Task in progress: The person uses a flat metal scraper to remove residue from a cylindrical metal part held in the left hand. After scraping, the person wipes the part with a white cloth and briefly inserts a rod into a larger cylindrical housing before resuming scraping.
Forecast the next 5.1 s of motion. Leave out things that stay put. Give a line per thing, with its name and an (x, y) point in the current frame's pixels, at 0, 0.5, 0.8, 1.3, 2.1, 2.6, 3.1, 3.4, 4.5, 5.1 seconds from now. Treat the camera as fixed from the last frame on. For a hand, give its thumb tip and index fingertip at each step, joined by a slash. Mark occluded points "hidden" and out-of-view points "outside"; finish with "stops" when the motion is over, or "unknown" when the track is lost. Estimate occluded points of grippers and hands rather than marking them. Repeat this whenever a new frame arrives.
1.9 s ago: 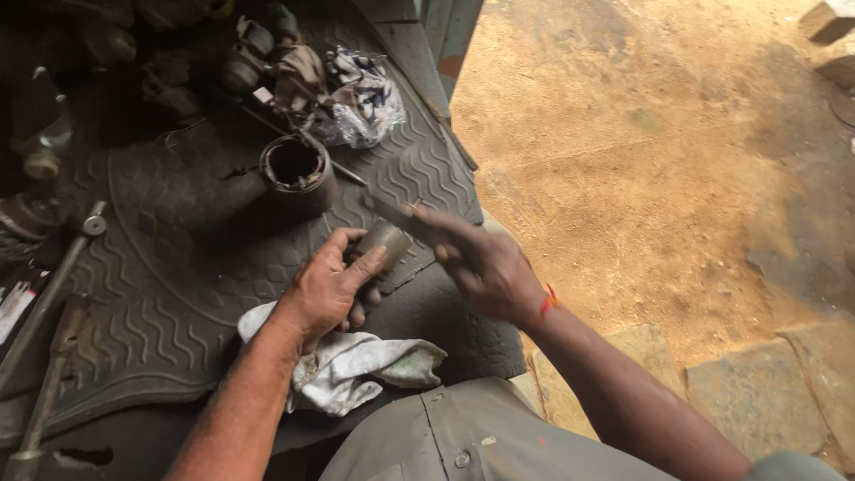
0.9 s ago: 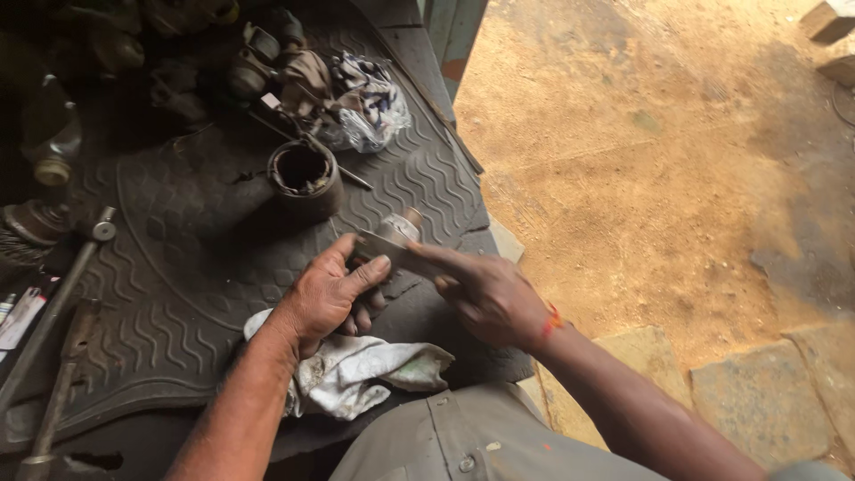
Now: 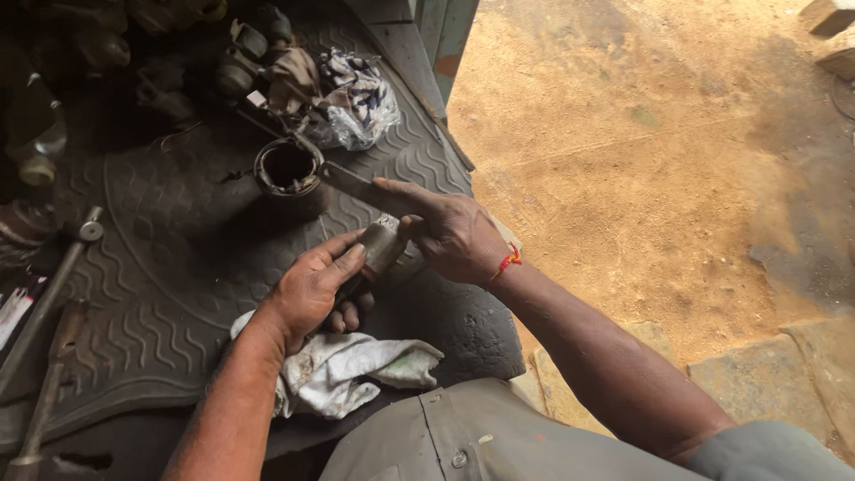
flat metal scraper blade: (366, 191) (366, 190) (383, 250) (359, 198) (372, 184) (393, 201) (382, 238) (360, 189) (361, 191) (368, 199)
left hand: (362, 246)/(375, 237) (355, 243)/(370, 236) (355, 243)/(367, 238) (374, 259)/(369, 238) (365, 244)/(366, 236) (356, 240)/(364, 227) (350, 232)/(363, 224) (351, 231)/(366, 223) (381, 249)/(366, 239) (379, 246)/(362, 234)
right hand: (401, 218)/(382, 175) (405, 224)/(383, 182) (423, 270)/(397, 231) (393, 225)/(369, 181) (405, 217)/(388, 175) (422, 241)/(404, 196) (418, 264)/(398, 221) (398, 223)/(381, 177) (395, 224)/(376, 180) (405, 226)/(385, 185)

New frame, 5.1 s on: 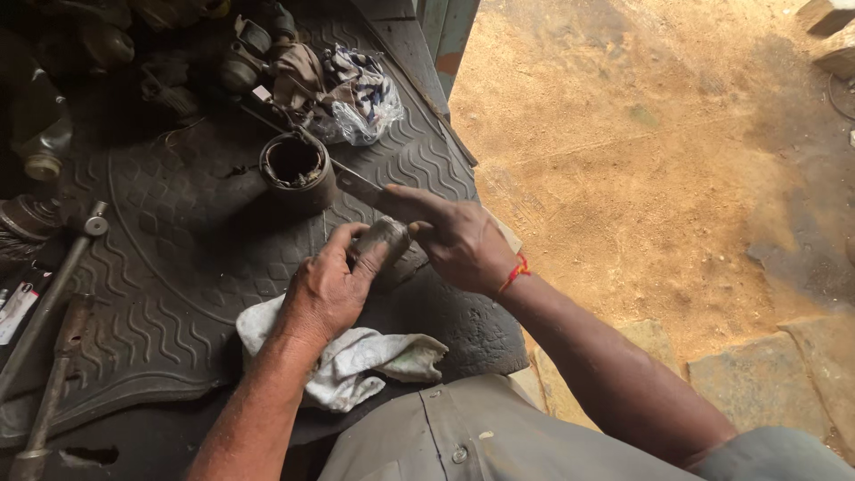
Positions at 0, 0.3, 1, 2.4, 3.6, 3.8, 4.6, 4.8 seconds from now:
flat metal scraper blade: (374, 198) (401, 211) (380, 181) (426, 212) (425, 220) (400, 201) (393, 207) (401, 239)
left hand: (384, 245)/(367, 232) (374, 239)/(363, 230) (366, 232)/(361, 230) (394, 262)/(352, 232) (390, 257)/(358, 220) (390, 253)/(358, 223) (396, 258)/(362, 223) (397, 260)/(363, 223)
right hand: (411, 225)/(391, 184) (427, 243)/(413, 203) (409, 212)/(392, 170) (445, 249)/(438, 213) (441, 241)/(427, 201) (412, 224)/(398, 178) (407, 227)/(389, 183) (423, 268)/(407, 227)

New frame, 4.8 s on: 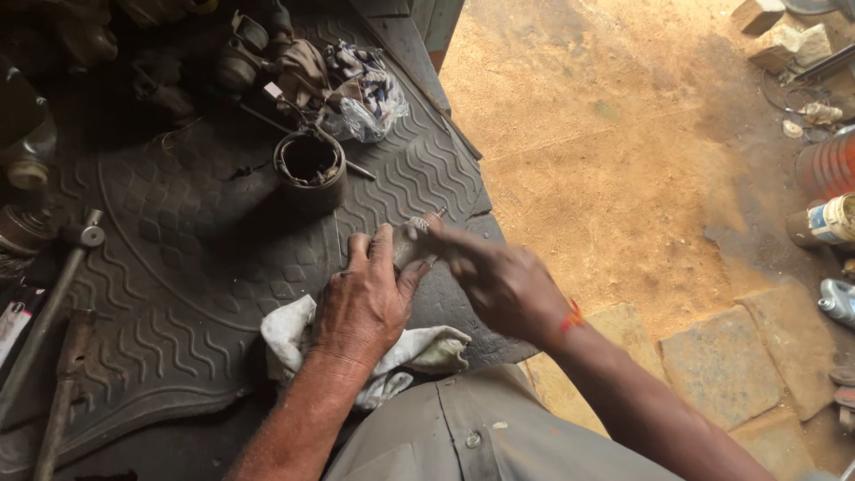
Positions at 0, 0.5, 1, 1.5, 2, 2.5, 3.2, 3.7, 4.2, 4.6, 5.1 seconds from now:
flat metal scraper blade: (430, 243) (434, 237) (430, 239) (436, 243) (431, 247) (415, 222) (424, 254) (418, 248) (419, 238) (422, 240) (420, 202)
left hand: (424, 264)/(383, 227) (427, 268)/(386, 230) (423, 266)/(384, 226) (422, 267)/(383, 228) (407, 249)/(378, 222) (393, 242)/(378, 219) (414, 273)/(371, 214) (420, 276)/(378, 218) (416, 270)/(374, 223) stops
right hand: (454, 271)/(435, 230) (452, 263)/(434, 228) (451, 266)/(428, 228) (458, 268)/(439, 227) (446, 270)/(430, 228) (432, 246)/(416, 211) (434, 267)/(413, 222) (431, 259)/(409, 218) (439, 248)/(412, 214) (441, 250)/(416, 211) (436, 226)/(415, 189)

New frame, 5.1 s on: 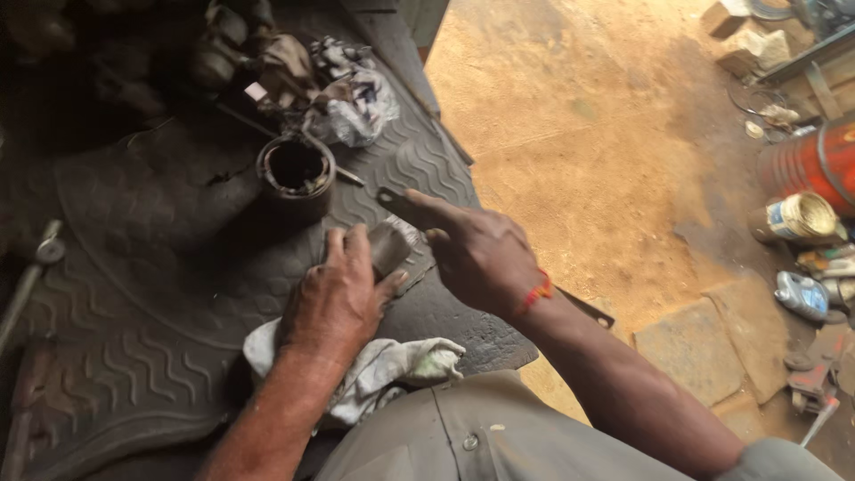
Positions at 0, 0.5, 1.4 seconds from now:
flat metal scraper blade: (412, 214) (407, 241) (410, 266)
right hand: (429, 238)/(407, 199) (425, 257)/(397, 213) (430, 284)/(408, 243)

